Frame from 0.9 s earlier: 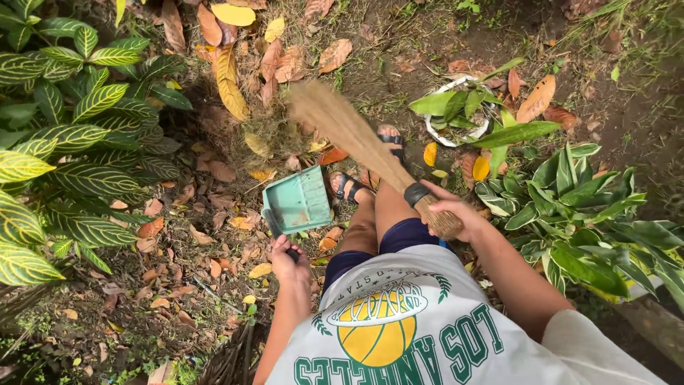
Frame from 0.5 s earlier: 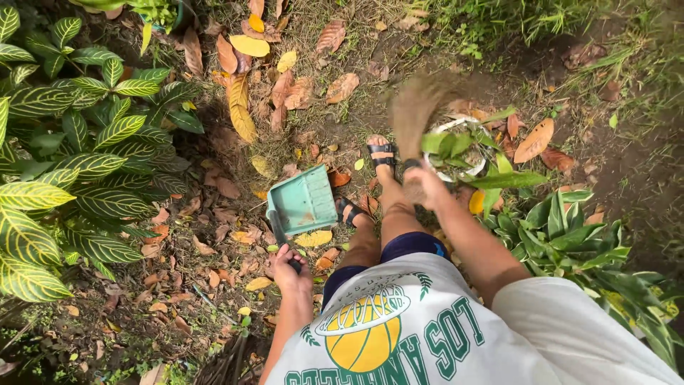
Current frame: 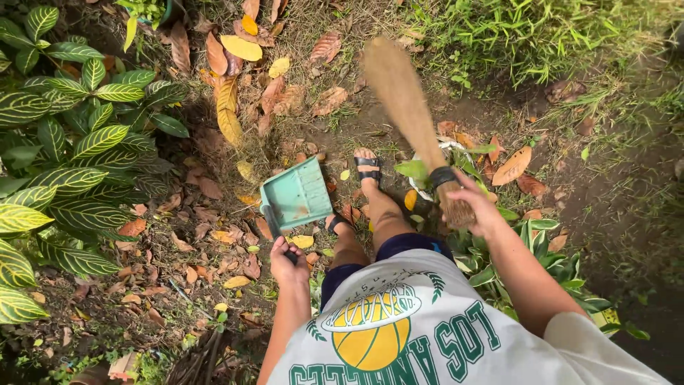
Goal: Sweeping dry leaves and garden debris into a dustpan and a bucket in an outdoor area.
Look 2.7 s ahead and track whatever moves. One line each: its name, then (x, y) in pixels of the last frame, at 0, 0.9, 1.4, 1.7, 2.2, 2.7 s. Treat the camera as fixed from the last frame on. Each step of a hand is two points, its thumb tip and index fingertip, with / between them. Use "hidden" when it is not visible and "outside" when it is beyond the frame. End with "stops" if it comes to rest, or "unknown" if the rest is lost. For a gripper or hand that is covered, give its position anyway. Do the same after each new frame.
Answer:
straw hand broom: (418, 130) (453, 33) (367, 125) (465, 54) (388, 117) (383, 117)
teal dustpan with black handle: (295, 198) (306, 169) (301, 168) (302, 167) (307, 168) (300, 156)
left hand: (285, 245)/(281, 238) (298, 223)/(293, 218) (294, 216)/(289, 210) (293, 217)/(288, 211) (291, 217)/(286, 209) (284, 211)/(280, 204)
right hand: (446, 198)/(446, 170) (456, 104)/(466, 74) (425, 157)/(413, 135) (479, 116)/(490, 91) (453, 152)/(438, 132) (427, 152)/(419, 137)

